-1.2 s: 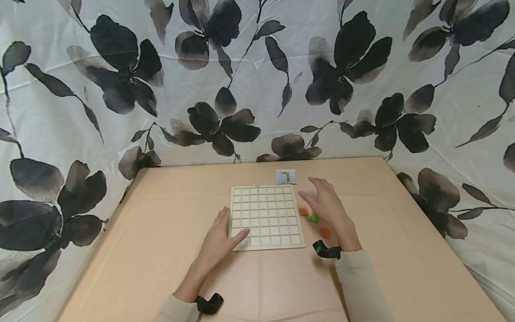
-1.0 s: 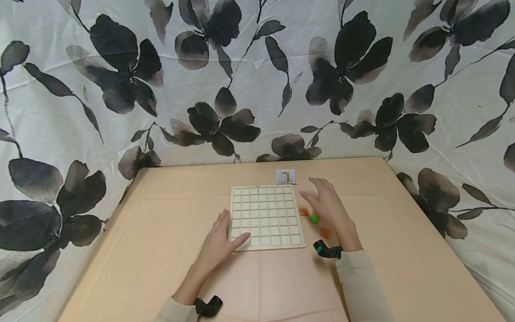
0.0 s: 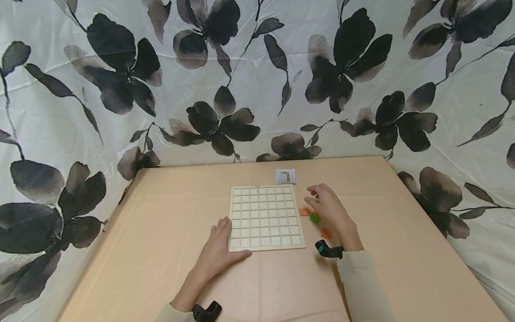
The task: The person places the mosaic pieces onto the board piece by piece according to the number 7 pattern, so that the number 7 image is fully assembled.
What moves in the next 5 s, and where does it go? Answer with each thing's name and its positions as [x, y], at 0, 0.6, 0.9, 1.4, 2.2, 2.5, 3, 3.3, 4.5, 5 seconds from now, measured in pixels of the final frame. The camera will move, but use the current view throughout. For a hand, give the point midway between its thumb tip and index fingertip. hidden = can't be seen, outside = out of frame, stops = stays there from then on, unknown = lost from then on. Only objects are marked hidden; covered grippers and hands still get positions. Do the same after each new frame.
orange square mosaic tile: [304, 212] [304, 212] [304, 212] [303, 210] [303, 211] [303, 210] [303, 207] [302, 203] [281, 200] [272, 200]
right hand: [306, 195] [303, 202] [302, 205] [300, 212] [301, 213] [300, 212] [301, 208] [300, 205] [280, 201] [270, 200]

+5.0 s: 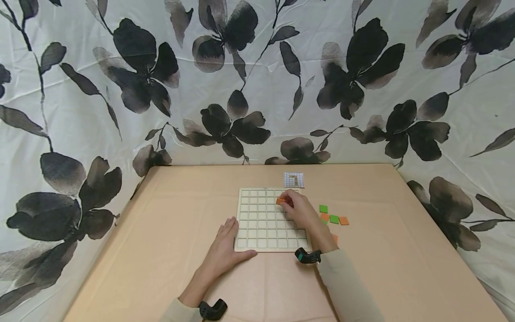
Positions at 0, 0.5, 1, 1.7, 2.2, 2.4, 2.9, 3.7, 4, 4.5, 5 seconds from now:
orange square mosaic tile: [281, 201] [272, 201] [266, 200] [264, 200] stops
right hand: [279, 202] [271, 201] [265, 200] [262, 199] [260, 199] [260, 199] [260, 201] [261, 202] [262, 202] [264, 204] [265, 206]

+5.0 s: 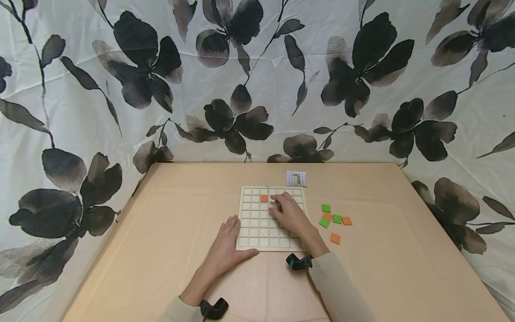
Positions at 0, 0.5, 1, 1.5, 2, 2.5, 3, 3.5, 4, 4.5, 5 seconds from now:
right hand: [268, 203] [269, 204] [274, 200] [277, 198] [278, 198] [277, 200] [278, 200] [281, 198] [288, 196] [294, 194] [297, 194]

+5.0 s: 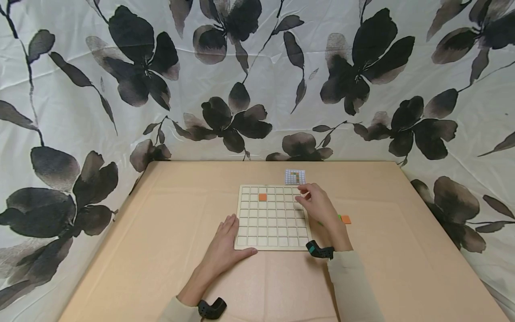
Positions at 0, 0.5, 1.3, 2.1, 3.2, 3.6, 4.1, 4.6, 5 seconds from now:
right hand: [296, 193] [297, 193] [296, 195] [295, 196] [305, 197] [312, 196] [318, 197] [320, 201] [321, 204]

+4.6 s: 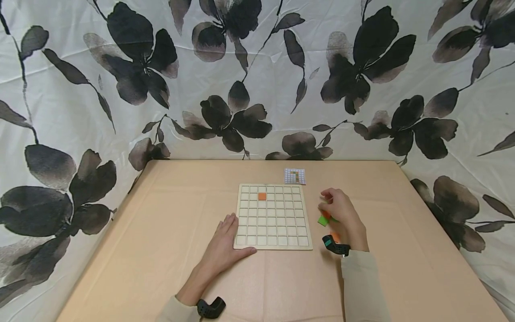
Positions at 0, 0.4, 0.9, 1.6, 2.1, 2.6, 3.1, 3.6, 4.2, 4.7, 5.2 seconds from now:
green square mosaic tile: [324, 205] [324, 205] [325, 205] [326, 204] [326, 201] [325, 198] [323, 197] [318, 194] [310, 192] [303, 192] [299, 193]
right hand: [320, 200] [320, 203] [322, 203] [322, 204] [321, 201] [321, 199] [320, 198] [317, 196] [308, 193] [301, 193] [296, 195]

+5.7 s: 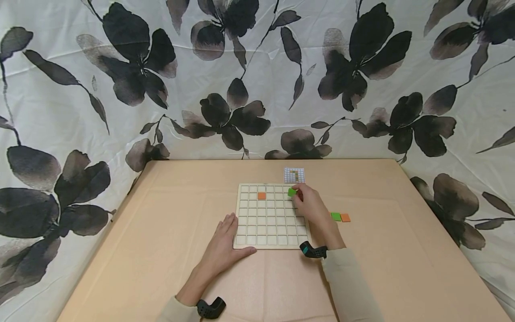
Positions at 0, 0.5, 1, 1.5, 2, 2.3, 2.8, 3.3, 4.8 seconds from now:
green square mosaic tile: [292, 192] [285, 195] [282, 194] [278, 193] [274, 194] stops
right hand: [291, 193] [285, 195] [281, 193] [278, 193] [274, 194] [272, 194] [269, 193] [269, 193] [276, 193]

